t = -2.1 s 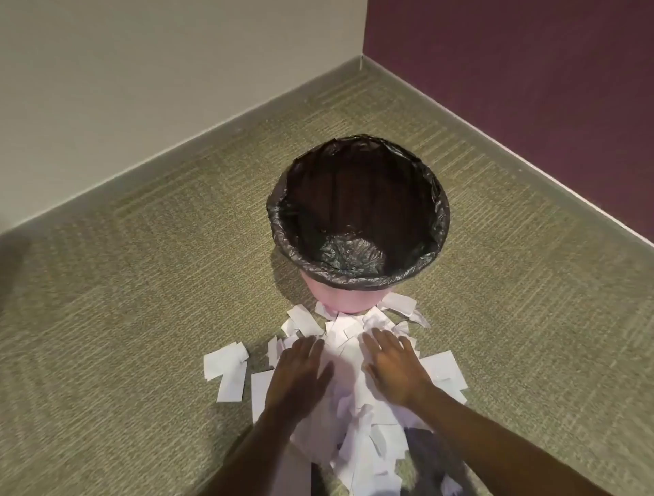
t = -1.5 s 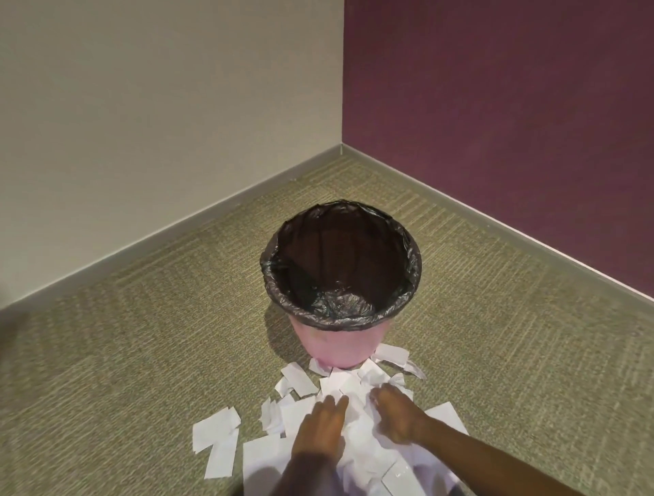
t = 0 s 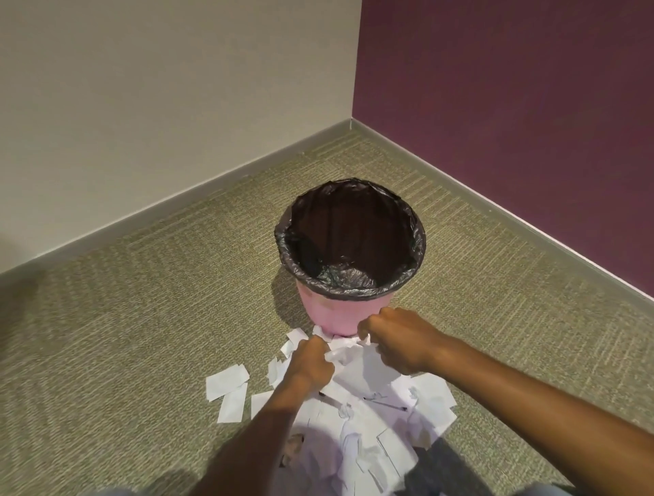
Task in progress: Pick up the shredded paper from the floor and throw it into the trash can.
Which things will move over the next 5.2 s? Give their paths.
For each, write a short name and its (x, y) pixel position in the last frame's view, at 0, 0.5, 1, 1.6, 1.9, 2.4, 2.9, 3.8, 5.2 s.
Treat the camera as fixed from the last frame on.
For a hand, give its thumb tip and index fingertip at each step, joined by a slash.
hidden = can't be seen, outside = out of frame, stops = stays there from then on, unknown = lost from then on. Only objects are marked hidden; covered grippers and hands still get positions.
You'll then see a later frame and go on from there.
bunch of white paper scraps: (329, 384) (311, 276) (329, 262) hidden hidden hidden hidden hidden hidden
bunch of white paper scraps: (366, 368) (395, 240) (377, 240) hidden hidden hidden hidden hidden hidden
bunch of white paper scraps: hidden hidden hidden hidden hidden (324, 343) (323, 350) (327, 215) hidden
bunch of white paper scraps: hidden hidden hidden hidden hidden (369, 342) (362, 356) (372, 233) hidden
left hand: (323, 364)/(326, 363) (279, 268)/(286, 254) (344, 232)/(318, 215) (306, 378)/(297, 373) (321, 350)/(305, 333) (327, 341)/(319, 338) (320, 362)/(320, 354) (332, 230)/(319, 219) (315, 417)/(309, 382)
right hand: (386, 337)/(369, 335) (423, 226)/(416, 206) (397, 222)/(399, 204) (394, 374)/(398, 360) (378, 352)/(391, 328) (368, 358)/(366, 333) (376, 353)/(361, 346) (367, 233)/(366, 234) (362, 385)/(351, 368)

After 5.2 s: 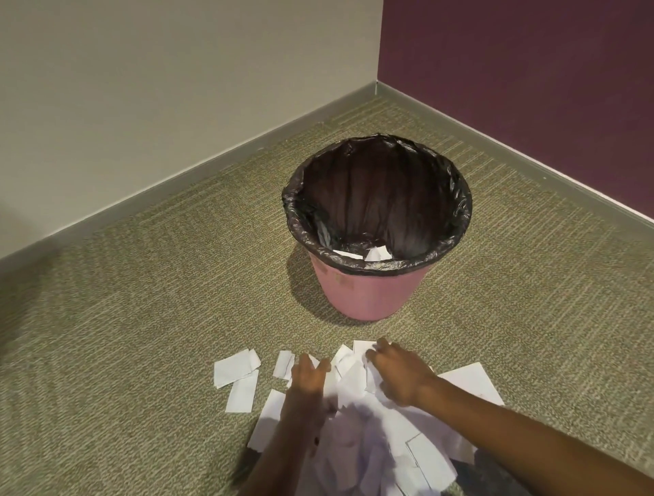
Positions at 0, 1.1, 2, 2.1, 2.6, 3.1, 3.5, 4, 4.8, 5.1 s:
bunch of white paper scraps: (325, 376) (305, 333) hidden hidden hidden hidden hidden hidden hidden hidden
bunch of white paper scraps: (368, 366) (434, 277) (400, 215) hidden hidden hidden hidden hidden hidden hidden
bunch of white paper scraps: hidden hidden hidden hidden hidden hidden (365, 407) (360, 393) (335, 321) (342, 228)
bunch of white paper scraps: hidden hidden hidden hidden hidden hidden (392, 394) (403, 378) (382, 277) (405, 198)
left hand: (333, 412)/(327, 373) (333, 320)/(340, 307) (362, 163)/(356, 168) (358, 179)/(354, 191) (350, 259)/(346, 269) (375, 438)/(369, 385) (363, 413)/(366, 388) (357, 380)/(360, 365) (334, 290)/(348, 271) (337, 199)/(338, 177)
right hand: (389, 378)/(376, 359) (429, 280)/(421, 276) (402, 146)/(407, 183) (410, 149)/(406, 177) (397, 331)/(394, 335) (408, 414)/(388, 374) (401, 395)/(389, 379) (414, 367)/(402, 360) (387, 276)/(396, 270) (407, 198)/(417, 194)

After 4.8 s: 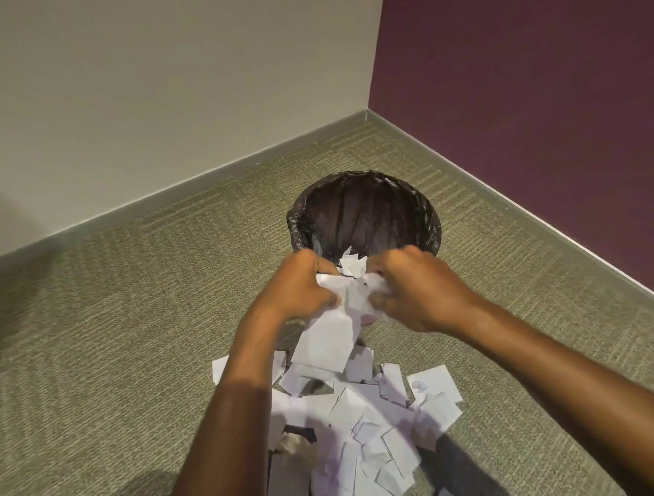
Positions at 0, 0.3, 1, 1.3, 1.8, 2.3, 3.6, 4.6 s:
bunch of white paper scraps: (331, 325) (340, 252) (354, 240) hidden hidden hidden hidden hidden
bunch of white paper scraps: (370, 292) (389, 234) hidden hidden hidden hidden hidden hidden
bunch of white paper scraps: hidden hidden hidden hidden hidden (322, 428) (329, 228) hidden
bunch of white paper scraps: hidden hidden hidden hidden hidden (365, 415) (394, 245) (365, 254)
left hand: (331, 300)/(342, 286) (337, 230)/(339, 212) (363, 219)/(351, 203) (305, 194)/(313, 212) (341, 437)/(318, 390) (325, 434)/(327, 399) (327, 221)/(321, 217) (349, 396)/(339, 342)
right hand: (374, 292)/(380, 288) (391, 233)/(399, 231) (385, 207)/(390, 215) (374, 251)/(378, 260) (363, 438)/(368, 388) (371, 424)/(369, 402) (408, 258)/(419, 250) (371, 411)/(402, 369)

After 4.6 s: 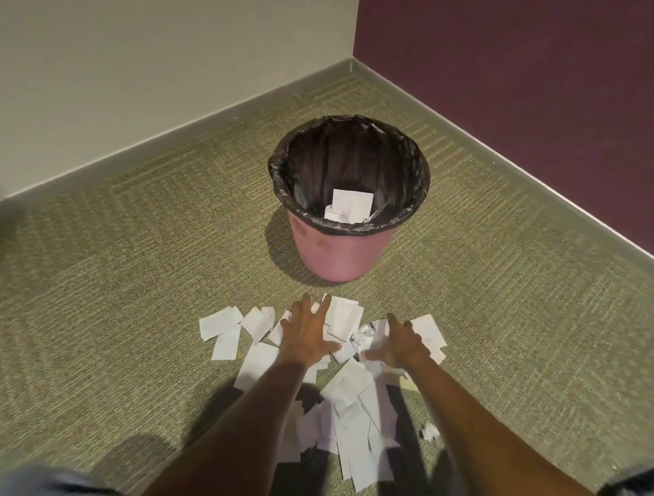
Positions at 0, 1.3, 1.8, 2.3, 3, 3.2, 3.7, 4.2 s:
bunch of white paper scraps: (340, 316) (333, 312) (313, 276) (288, 162) (341, 205) stops
bunch of white paper scraps: (366, 337) (351, 337) (349, 300) (358, 189) hidden hidden hidden hidden
left hand: (338, 346)/(327, 295) (327, 332)/(330, 329) (295, 291)/(298, 287) (279, 192)/(280, 182) (269, 188)/(268, 199) (263, 290)/(257, 277) (296, 346)/(274, 308) (268, 331)/(277, 320)
right hand: (359, 358)/(389, 319) (370, 345)/(360, 344) (363, 296)/(357, 282) (371, 188)/(369, 182) (338, 257)/(337, 257) (314, 334)/(323, 313) (321, 390)/(314, 369) (326, 352)/(314, 337)

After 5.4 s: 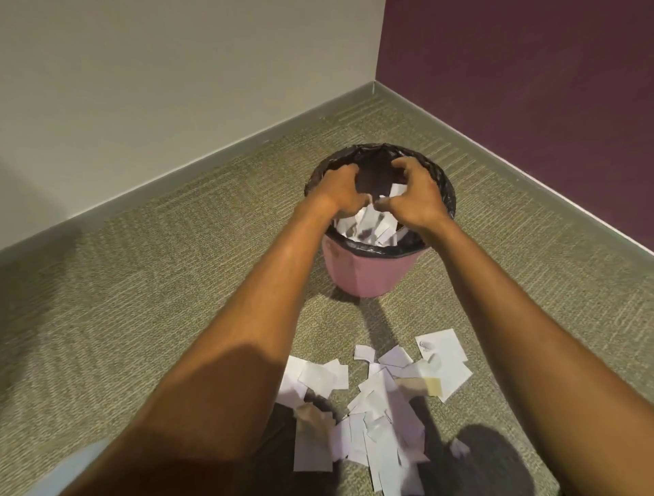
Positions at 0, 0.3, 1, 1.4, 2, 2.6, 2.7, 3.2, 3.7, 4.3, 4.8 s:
bunch of white paper scraps: hidden hidden hidden (360, 424) (364, 400) (355, 302) (351, 257) (354, 199) (363, 227) (363, 227) hidden
bunch of white paper scraps: hidden hidden hidden (378, 392) (389, 362) (398, 251) (403, 210) (399, 187) (396, 233) (396, 233) hidden
left hand: (364, 196)/(356, 186) (322, 230)/(320, 249) (372, 436)/(351, 379) (363, 416)/(352, 383) (356, 401)/(355, 398) (333, 289)/(334, 291) (325, 255)/(328, 255) (324, 197)/(334, 197) (351, 178)/(343, 190) (339, 326)/(332, 316) (376, 383)/(395, 330)
right hand: (373, 204)/(393, 166) (389, 199)/(404, 179) (375, 407)/(402, 366) (385, 393)/(385, 380) (409, 348)/(405, 337) (423, 247)/(425, 244) (427, 212)/(428, 209) (436, 194)/(420, 189) (409, 194)/(412, 182) (435, 319)/(447, 306) (401, 369)/(417, 332)

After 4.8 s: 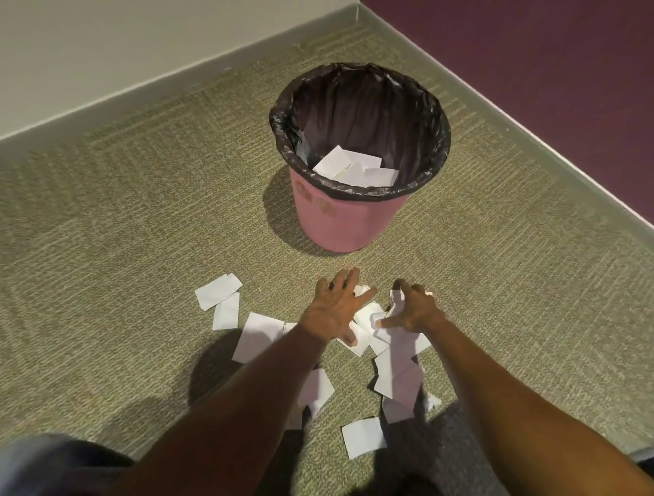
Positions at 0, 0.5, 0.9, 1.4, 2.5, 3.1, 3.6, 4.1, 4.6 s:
bunch of white paper scraps: (358, 322) (362, 318) (371, 322) (368, 314) (341, 94) hidden hidden hidden hidden
bunch of white paper scraps: (401, 327) (390, 329) (392, 337) (386, 332) (393, 130) (360, 168) stops
tiny crumpled paper scrap: hidden hidden hidden hidden (289, 283) (289, 283) (284, 275) (280, 269) (295, 73)
small white paper strip: hidden hidden hidden hidden (411, 254) (411, 254) (396, 252) (431, 188) (497, 66)
left hand: (350, 341)/(372, 286) (349, 333)/(369, 299) (360, 325)/(367, 312) (355, 325)/(346, 312) (335, 127)/(330, 107) (317, 92)/(314, 111) (293, 267)/(288, 248) (274, 270)/(280, 267) (294, 91)/(290, 76)
right hand: (377, 326)/(395, 289) (380, 337)/(392, 304) (384, 330)/(385, 312) (387, 326)/(389, 318) (397, 120)/(413, 97) (462, 99)/(445, 109) (387, 256)/(394, 247) (406, 256)/(412, 252) (462, 94)/(458, 72)

